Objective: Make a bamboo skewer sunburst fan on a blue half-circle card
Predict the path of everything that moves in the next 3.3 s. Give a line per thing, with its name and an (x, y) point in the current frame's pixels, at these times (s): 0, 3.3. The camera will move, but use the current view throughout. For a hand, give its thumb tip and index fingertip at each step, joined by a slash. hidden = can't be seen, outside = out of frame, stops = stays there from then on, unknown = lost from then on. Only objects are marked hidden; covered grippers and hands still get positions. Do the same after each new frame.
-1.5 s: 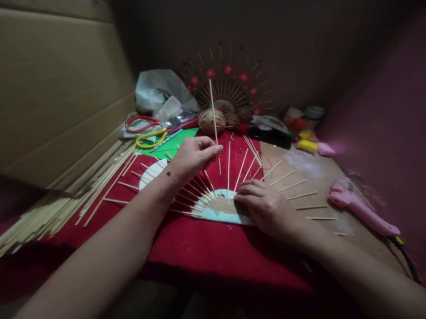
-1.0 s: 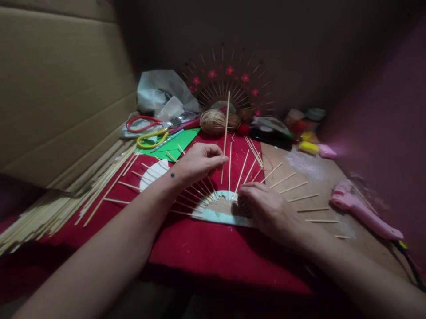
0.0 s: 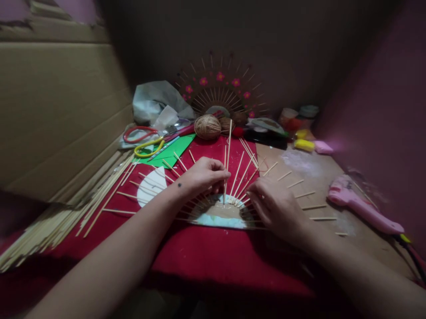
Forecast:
short bamboo skewer: (228, 162) (216, 145)
pink hot glue gun: (359, 205) (270, 199)
left hand: (232, 176)/(226, 182) (220, 161)/(216, 167)
right hand: (251, 192)/(250, 200) (259, 204)/(239, 196)

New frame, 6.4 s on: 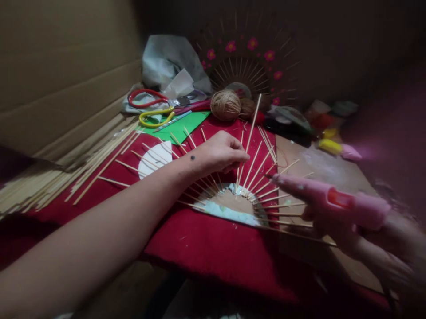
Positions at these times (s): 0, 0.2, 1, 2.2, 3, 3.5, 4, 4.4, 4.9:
short bamboo skewer: (250, 140) (251, 143) (250, 155) (251, 157) stops
pink hot glue gun: (339, 204) (350, 207) (375, 214) (388, 227) stops
left hand: (249, 159)/(240, 167) (249, 163)/(239, 169) (245, 170)/(241, 174) (243, 169)/(240, 174) (243, 169)/(239, 173) (241, 167)/(238, 170) (237, 148)/(235, 154) stops

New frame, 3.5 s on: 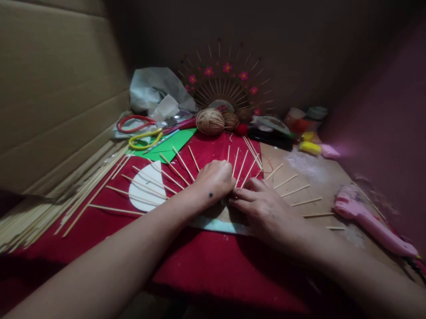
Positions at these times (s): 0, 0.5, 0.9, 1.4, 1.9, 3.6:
left hand: (229, 178)/(228, 182) (224, 161)/(223, 166) (222, 162)/(223, 166) (222, 162)/(223, 165) (221, 159)/(218, 162) (216, 160)/(213, 159)
right hand: (236, 211)/(234, 215) (244, 204)/(229, 201) (243, 205)/(229, 208) (243, 204)/(230, 206) (276, 164)/(286, 173) (260, 141)/(261, 142)

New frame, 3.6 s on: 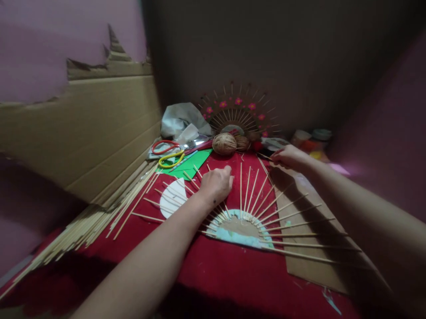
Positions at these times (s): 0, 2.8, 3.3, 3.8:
pink hot glue gun: hidden hidden (282, 186) (269, 211)
short bamboo skewer: hidden (218, 161) (188, 162) (216, 156)
left hand: (231, 177)/(228, 176) (228, 172)/(221, 180) (190, 147)/(187, 151) (219, 156)/(220, 159)

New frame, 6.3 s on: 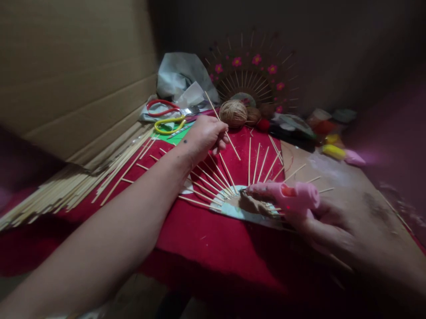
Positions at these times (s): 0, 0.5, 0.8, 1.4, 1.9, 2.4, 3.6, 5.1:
pink hot glue gun: (293, 196) (291, 195) (291, 195) (292, 200) (296, 199) (293, 199) (297, 203) (298, 205)
right hand: (288, 198)/(261, 189) (284, 202)/(255, 188) (281, 210)/(257, 188) (282, 209)/(255, 190) (284, 208)/(256, 190) (283, 207)/(255, 189) (285, 213)/(256, 192) (286, 213)/(259, 192)

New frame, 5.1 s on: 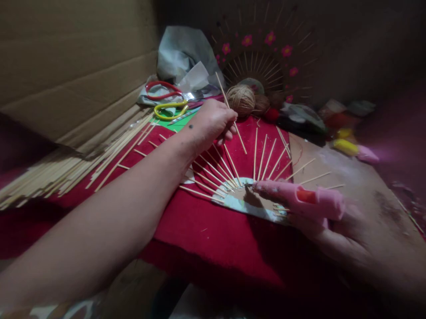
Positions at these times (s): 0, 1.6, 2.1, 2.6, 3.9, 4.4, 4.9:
pink hot glue gun: (309, 201) (381, 191) hidden hidden (422, 210) stops
short bamboo skewer: (231, 113) (240, 145) (238, 147) (237, 149) (240, 149) (238, 153) (237, 153)
left hand: (237, 119)/(239, 121) (246, 147)/(240, 123) (241, 153)/(244, 156) (241, 152)/(243, 157) (222, 130)/(230, 130) (231, 150)/(236, 157) (232, 148)/(235, 153)
right hand: (296, 209)/(267, 185) (359, 202)/(333, 167) unknown

